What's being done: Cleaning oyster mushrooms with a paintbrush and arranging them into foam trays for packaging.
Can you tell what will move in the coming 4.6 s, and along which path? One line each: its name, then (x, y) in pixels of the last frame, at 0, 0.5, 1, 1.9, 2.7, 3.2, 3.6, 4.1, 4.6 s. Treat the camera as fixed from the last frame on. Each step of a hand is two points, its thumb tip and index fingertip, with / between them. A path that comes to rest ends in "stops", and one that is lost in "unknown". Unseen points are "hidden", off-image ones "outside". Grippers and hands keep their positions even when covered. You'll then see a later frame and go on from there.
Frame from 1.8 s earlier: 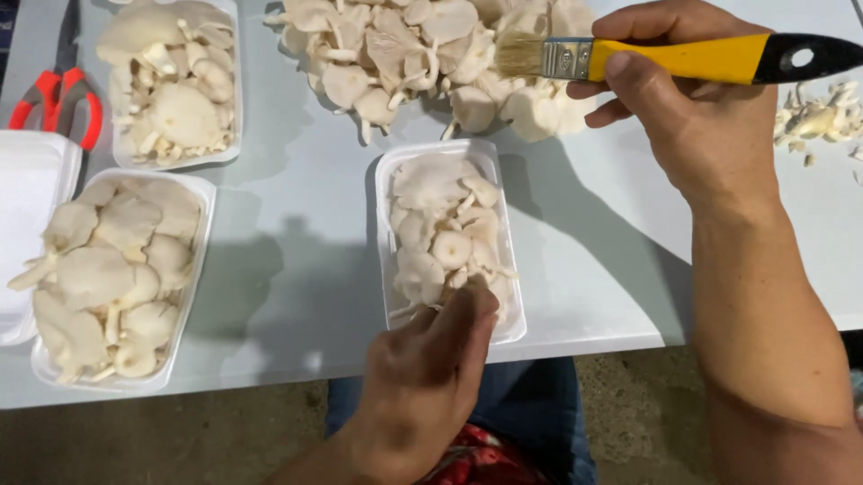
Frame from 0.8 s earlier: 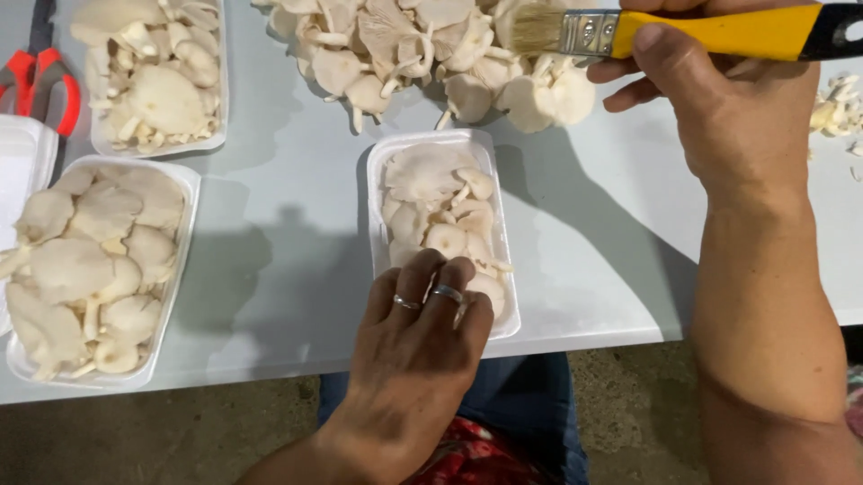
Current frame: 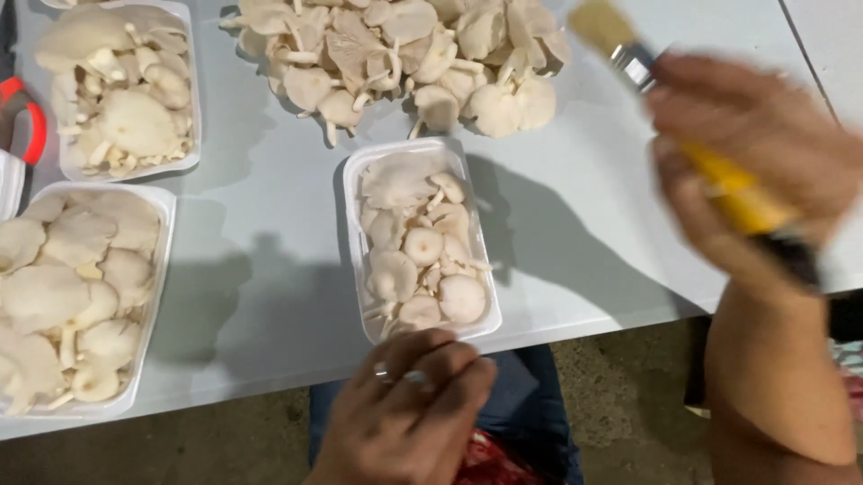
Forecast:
yellow-handled paintbrush: (694, 155) (769, 139) (698, 13) (416, 22) outside outside (691, 175) (707, 284) (727, 210)
left hand: (482, 380)/(483, 375) (326, 316)/(335, 305) (305, 288)/(308, 274) (276, 91)/(292, 69) (256, 74)/(268, 63) outside/(349, 4) outside (354, 39)/(367, 57) (347, 48)/(375, 49)
right hand: (670, 149)/(659, 119) (757, 138)/(724, 90) outside (404, 33)/(381, 7) outside outside unknown

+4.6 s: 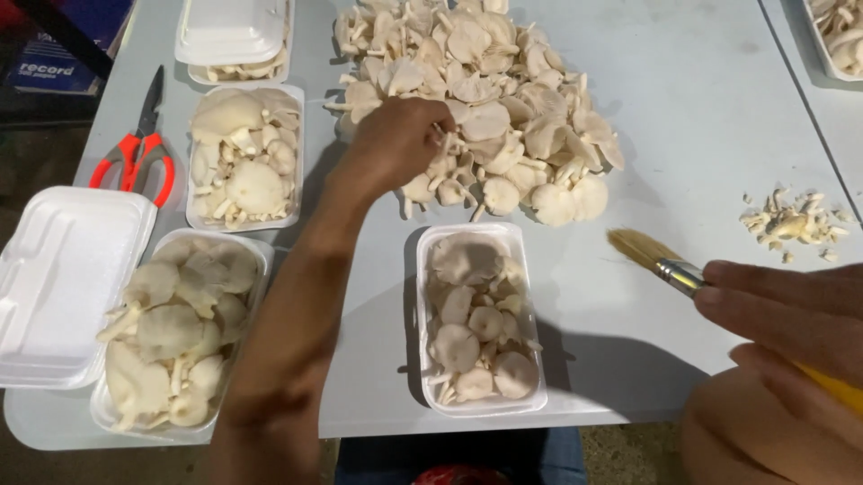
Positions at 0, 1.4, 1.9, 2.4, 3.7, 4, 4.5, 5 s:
yellow-handled paintbrush: (769, 337) (766, 214) (839, 228) (800, 315) outside outside (652, 181) (615, 185)
left hand: (432, 138)/(454, 140) (443, 62)/(455, 59) (531, 101)/(533, 114) outside/(352, 25) unknown
right hand: (753, 359)/(711, 284) (718, 225)/(681, 162) (785, 234)/(780, 171) (743, 309)/(724, 259) outside (850, 181)/outside (662, 185)/(633, 179) (610, 196)/(588, 184)

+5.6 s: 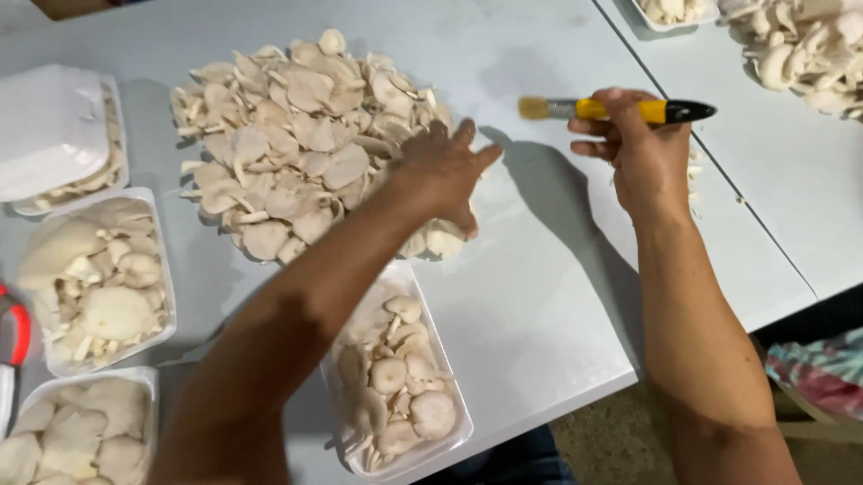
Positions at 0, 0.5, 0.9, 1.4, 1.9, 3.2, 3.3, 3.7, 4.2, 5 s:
yellow-handled paintbrush: (614, 109) (607, 115) (598, 120) (582, 130) (582, 135) (586, 145) (588, 150) (578, 221) (452, 294) (508, 227)
white foam tray of mushrooms: (398, 370) (398, 370) (398, 370) (398, 370) (398, 370) (398, 370) (391, 363) (375, 413) (357, 407) (346, 403)
handful of oyster mushrooms: (425, 202) (400, 201) (330, 130) (343, 141) hidden hidden hidden hidden hidden hidden
left hand: (472, 237)/(496, 148) (412, 199)/(450, 176) (351, 131)/(338, 80) (359, 112)/(361, 72) (393, 179)/(429, 195) (321, 289)/(324, 274) (315, 316)/(326, 293) (285, 366)/(314, 342) (274, 359)/(285, 331) (260, 341)/(267, 321)
right hand: (611, 89)/(598, 98) (599, 96)/(586, 108) (586, 104)/(577, 115) (567, 115)/(559, 125) (566, 123)/(559, 131) (572, 130)/(556, 139) (580, 131)/(558, 142) (598, 225)/(559, 204) (441, 295)/(423, 285) (512, 209)/(485, 223)

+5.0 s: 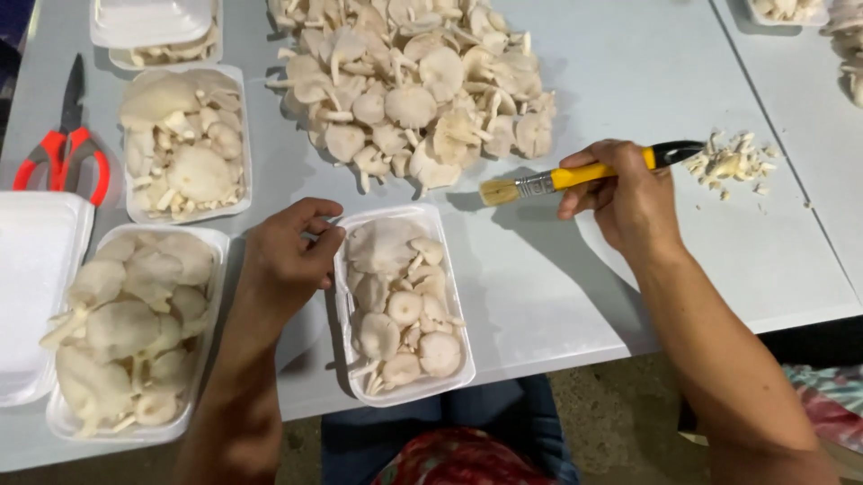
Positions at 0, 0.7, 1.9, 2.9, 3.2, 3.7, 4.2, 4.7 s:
yellow-handled paintbrush: (591, 171) (543, 258) (646, 192) (646, 150) (613, 241) (637, 295) (589, 327) (689, 261)
white foam tray of mushrooms: (402, 304) (402, 304) (402, 304) (402, 304) (402, 304) (402, 293) (376, 294) (401, 298)
left hand: (331, 231)/(337, 215) (419, 185)/(423, 177) (465, 262)/(479, 236) (383, 178)/(389, 185) (353, 185)/(363, 178) (338, 200)/(350, 198) (304, 214)/(322, 219) (328, 218)/(344, 220)
right hand: (601, 153)/(567, 165) (529, 273)/(534, 281) (645, 151)/(615, 192) (656, 128)/(630, 138) (637, 243)/(616, 220) (633, 353)/(633, 328) (591, 378)/(581, 360) (679, 306)/(691, 292)

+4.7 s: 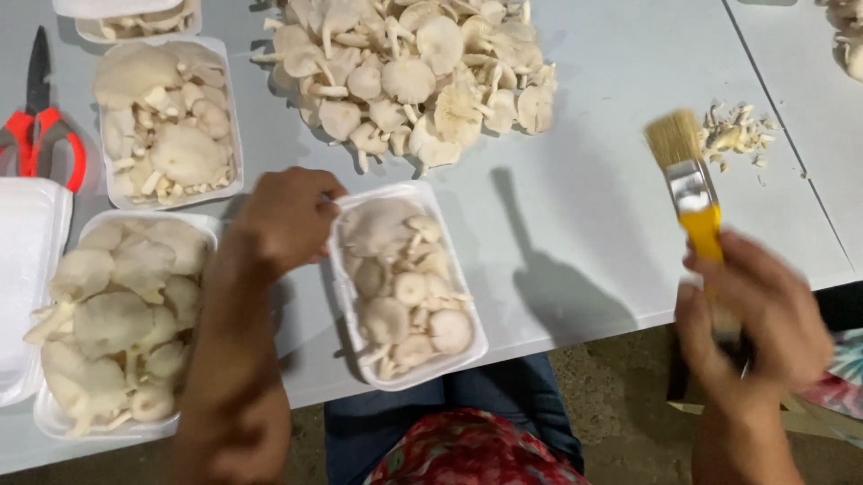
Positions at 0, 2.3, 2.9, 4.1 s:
yellow-handled paintbrush: (704, 236) outside (800, 450) (628, 89)
white foam tray of mushrooms: (406, 284) (451, 262) stops
oyster mushroom with stem: hidden (593, 410) (549, 419) (490, 274)
left hand: (328, 203)/(344, 206) (605, 411)/(625, 386) (555, 427)/(587, 399) (485, 292)/(458, 299)
right hand: (694, 282)/(706, 267) (824, 472)/(844, 472) (768, 430)/(778, 417) (626, 67)/(617, 76)

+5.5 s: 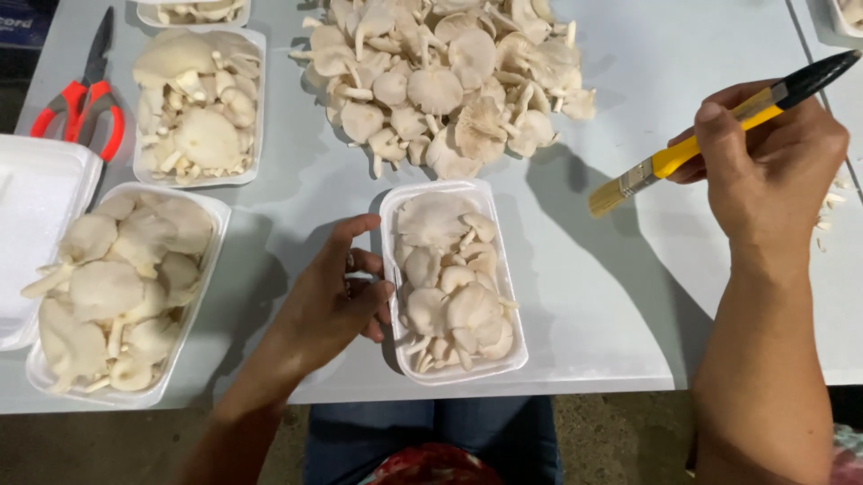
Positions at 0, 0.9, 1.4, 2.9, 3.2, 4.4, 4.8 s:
yellow-handled paintbrush: (721, 132) (680, 135) (686, 131) (710, 123) (697, 111) (712, 105) (704, 107)
white foam tray of mushrooms: (452, 280) (432, 263) stops
pale oyster mushroom cap: hidden hidden hidden (482, 59) (481, 45) (445, 216) (445, 216)
left hand: (387, 283)/(380, 224) (514, 92)/(533, 100) (521, 83)/(528, 96) (434, 64)/(443, 84) (451, 58)/(458, 66) (434, 242)/(426, 236) (437, 181)/(439, 172)
right hand: (712, 107)/(700, 121) (703, 98)/(683, 106) (706, 90)/(683, 102) (735, 81)/(717, 91) (713, 81)/(706, 89) (731, 72)/(717, 90) (705, 83)/(697, 90)

